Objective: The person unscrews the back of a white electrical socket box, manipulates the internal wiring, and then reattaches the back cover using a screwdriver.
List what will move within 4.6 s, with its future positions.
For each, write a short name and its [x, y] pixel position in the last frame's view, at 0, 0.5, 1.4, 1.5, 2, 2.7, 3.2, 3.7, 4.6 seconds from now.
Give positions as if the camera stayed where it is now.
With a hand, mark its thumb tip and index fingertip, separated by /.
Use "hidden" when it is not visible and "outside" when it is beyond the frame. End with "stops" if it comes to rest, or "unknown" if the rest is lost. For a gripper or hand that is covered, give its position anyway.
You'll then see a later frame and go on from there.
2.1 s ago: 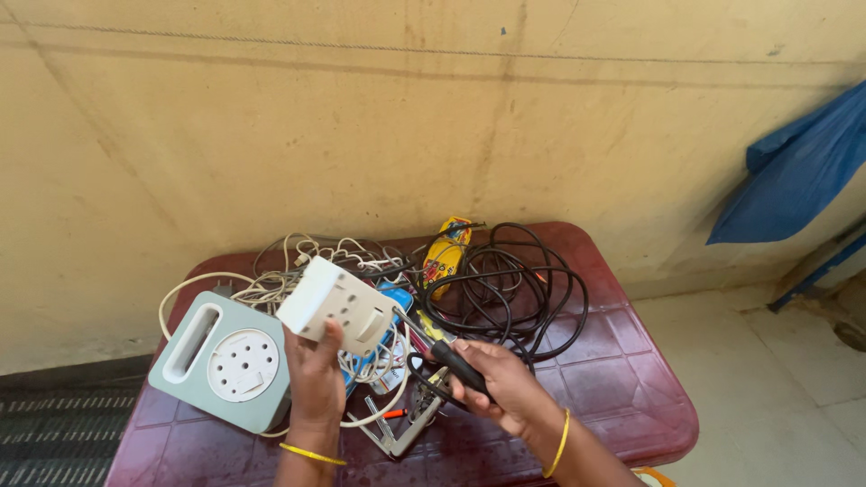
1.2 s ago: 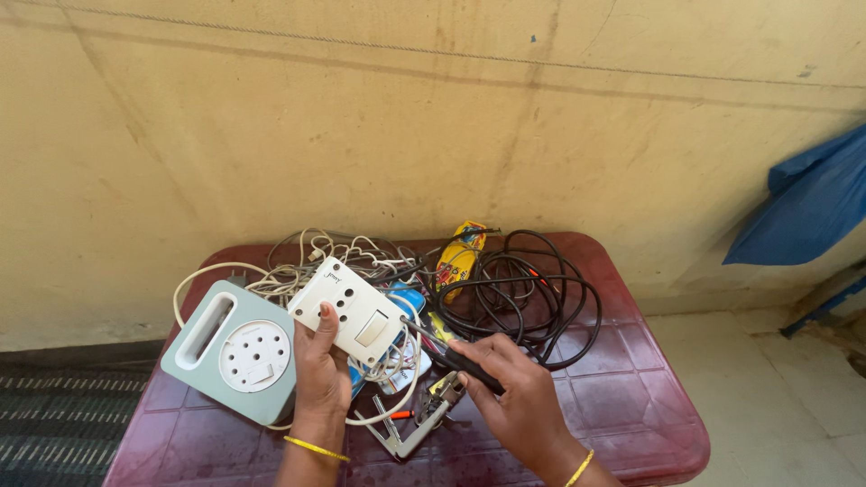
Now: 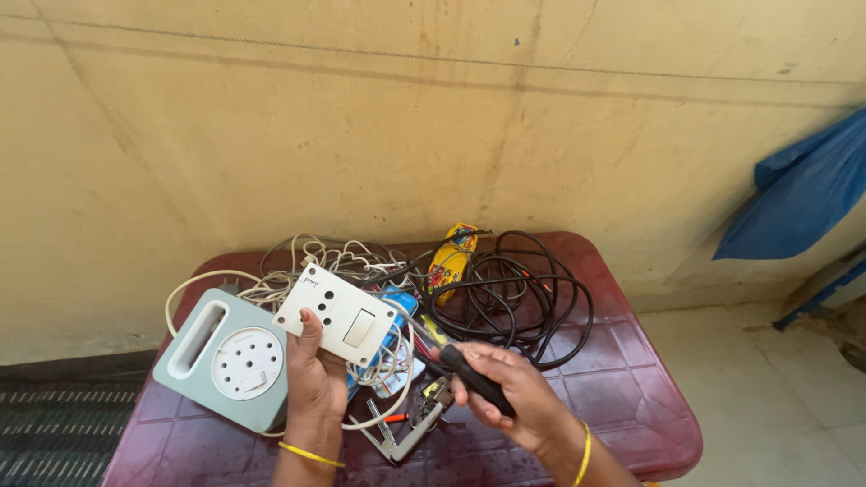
white electrical socket box: [337, 315] [370, 320] [386, 316] [383, 314] [366, 317] [420, 311] [457, 330] [380, 307] [354, 302]
black-handled screwdriver: [456, 361] [445, 360] [431, 380] [432, 381] [466, 344] [455, 376] [535, 310] [485, 317] [463, 342]
left hand: [305, 311]/[314, 289] [371, 323]/[355, 300] [410, 335]/[376, 304] [410, 331]/[372, 301] [363, 314]/[347, 293] [369, 336]/[403, 304] [409, 359]/[384, 279] [357, 315]/[348, 294] [337, 322]/[317, 290]
right hand: [474, 353]/[441, 355] [454, 384]/[451, 346] [444, 408]/[437, 373] [445, 404]/[444, 366] [483, 358]/[462, 345] [467, 361]/[457, 324] [508, 321]/[503, 286] [479, 336]/[480, 301] [472, 359]/[468, 327]

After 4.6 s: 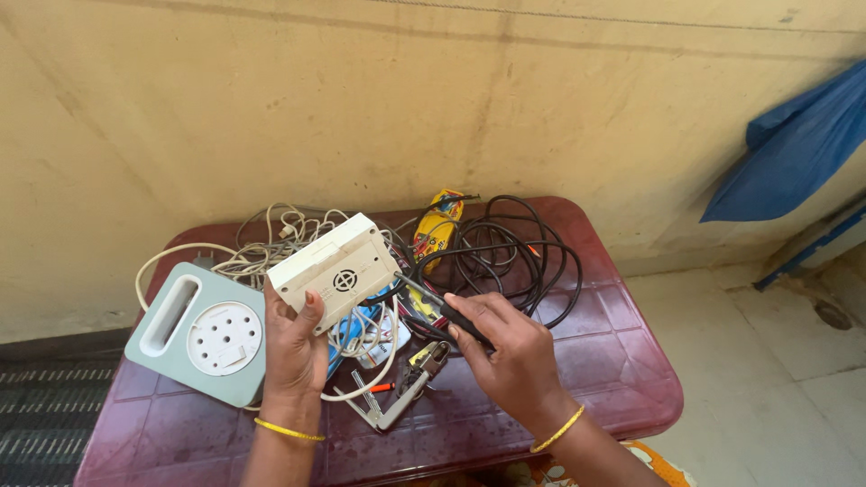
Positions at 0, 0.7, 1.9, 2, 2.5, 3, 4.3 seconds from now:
white electrical socket box: [333, 272] [343, 273] [349, 286] [350, 286] [363, 280] [381, 283] [376, 278]
black-handled screwdriver: [447, 311] [444, 329] [455, 303] [456, 302] [437, 328] [413, 337] [423, 346]
left hand: [314, 293]/[293, 261] [341, 296]/[311, 263] [336, 301]/[320, 268] [341, 303]/[319, 267] [364, 297]/[334, 269] [391, 309]/[354, 274] [394, 309]/[350, 268]
right hand: [456, 328]/[451, 296] [455, 323]/[427, 323] [463, 319]/[461, 287] [462, 322]/[459, 291] [454, 321]/[431, 325] [426, 360]/[420, 327] [431, 365]/[425, 322]

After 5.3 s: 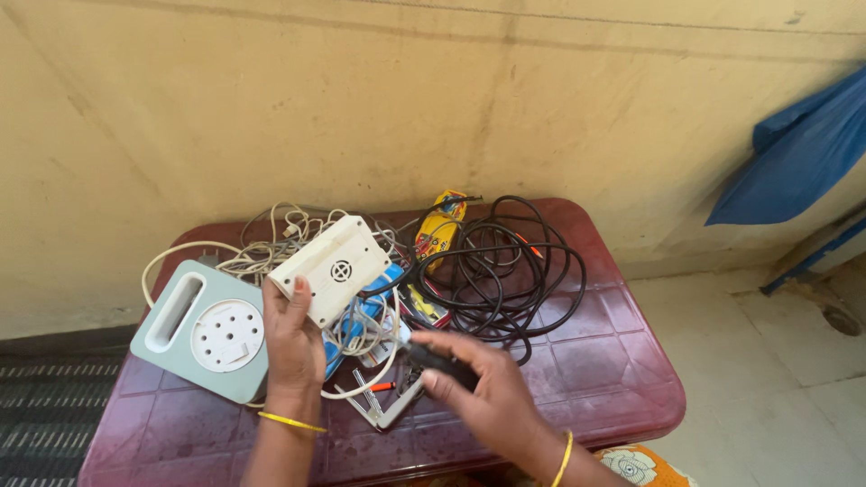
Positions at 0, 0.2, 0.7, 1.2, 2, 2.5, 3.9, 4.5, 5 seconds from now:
white electrical socket box: [330, 269] [336, 270] [349, 271] [346, 271] [363, 277] [355, 276] [438, 296] [400, 286] [374, 278]
black-handled screwdriver: [422, 356] [404, 357] [399, 359] [407, 353] [432, 318] [447, 307] [501, 284] [474, 286] [476, 294]
left hand: [300, 279]/[296, 262] [304, 280]/[303, 265] [322, 286]/[318, 269] [334, 282]/[318, 267] [364, 293]/[336, 268] [328, 287]/[323, 264] [372, 306]/[352, 247] [390, 314]/[371, 273] [363, 301]/[347, 262]
right hand: [425, 378]/[418, 341] [418, 380]/[406, 341] [411, 381]/[395, 346] [426, 365]/[404, 348] [449, 338]/[436, 306] [455, 331]/[461, 298] [498, 283]/[490, 269] [467, 298]/[466, 278] [483, 313]/[483, 286]

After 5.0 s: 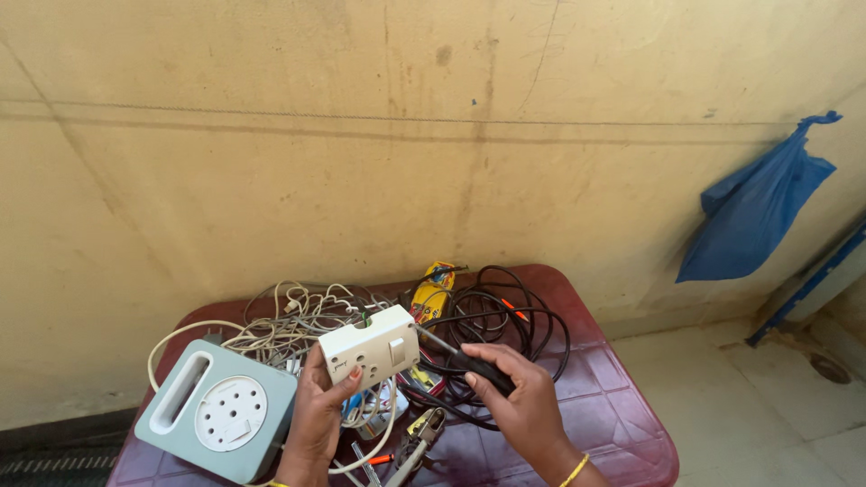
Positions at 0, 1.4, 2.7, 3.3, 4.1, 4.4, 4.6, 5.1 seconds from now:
white electrical socket box: [369, 349] [376, 353] [381, 349] [379, 349] [374, 347] [379, 350] [383, 353] [387, 348]
black-handled screwdriver: [464, 360] [460, 362] [465, 357] [466, 358] [474, 340] [423, 394] [412, 403] [418, 404]
left hand: [360, 372]/[344, 335] [360, 364]/[352, 332] [386, 381]/[358, 339] [382, 382]/[356, 341] [366, 366]/[350, 337] [376, 375]/[355, 341] [383, 381]/[361, 344] [396, 384]/[366, 341]
right hand: [472, 378]/[470, 351] [465, 382]/[460, 356] [472, 371]/[482, 358] [475, 375]/[483, 359] [482, 375]/[479, 329] [435, 419]/[428, 380] [428, 426]/[416, 393] [431, 427]/[420, 395]

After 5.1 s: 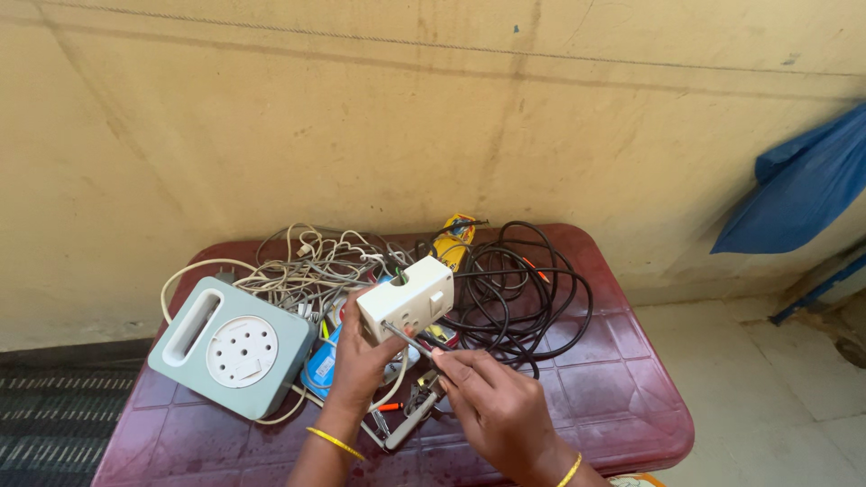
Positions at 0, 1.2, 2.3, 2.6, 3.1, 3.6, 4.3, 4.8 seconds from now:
white electrical socket box: [405, 299] [372, 295] [383, 292] [379, 293] [357, 301] [361, 303] stops
black-handled screwdriver: [436, 358] [427, 374] [421, 385] [417, 392] [464, 333] stops
left hand: [413, 335]/[383, 290] [342, 301]/[343, 288] [375, 311]/[355, 292] [358, 307]/[349, 290] [324, 300]/[332, 289] [329, 303]/[334, 292] [336, 306]/[335, 290] [338, 305]/[337, 290]
right hand: [448, 382]/[439, 350] [439, 398]/[432, 359] [426, 405]/[421, 372] [435, 383]/[402, 390] [472, 351]/[471, 319] [472, 353]/[471, 329] [468, 353]/[466, 332] [465, 356]/[464, 334]

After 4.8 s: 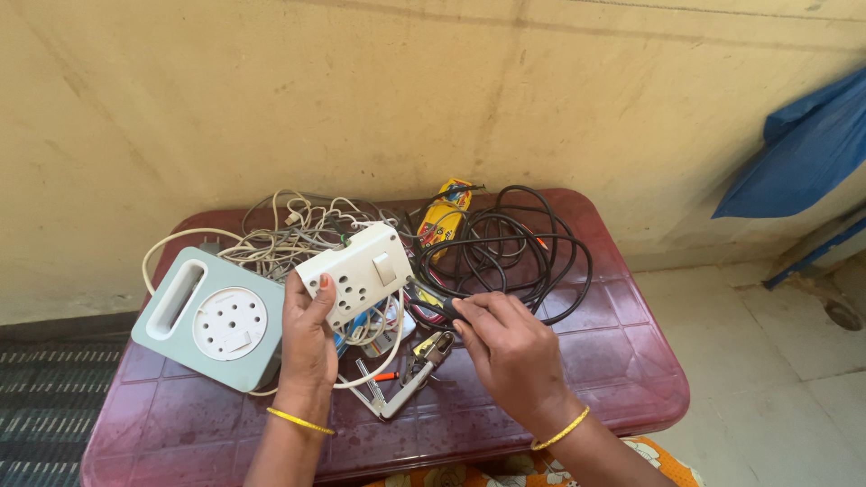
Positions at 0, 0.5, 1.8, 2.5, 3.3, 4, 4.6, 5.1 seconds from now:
white electrical socket box: [355, 273] [358, 265] [360, 282] [372, 275] [373, 269] [388, 272] [387, 267] [383, 261]
black-handled screwdriver: [453, 307] [464, 304] [460, 285] [464, 291] [455, 307] [425, 324] [426, 337] [419, 344]
left hand: [326, 276]/[325, 260] [329, 282]/[322, 258] [332, 277]/[332, 263] [362, 288]/[346, 265] [366, 283]/[347, 260] [391, 292]/[362, 263] [402, 293]/[361, 264] [393, 292]/[357, 253]
right hand: [460, 325]/[458, 303] [488, 296]/[462, 294] [474, 304]/[464, 276] [477, 295]/[466, 285] [458, 331]/[454, 290] [444, 350]/[425, 317] [431, 360]/[429, 320] [441, 341]/[400, 344]

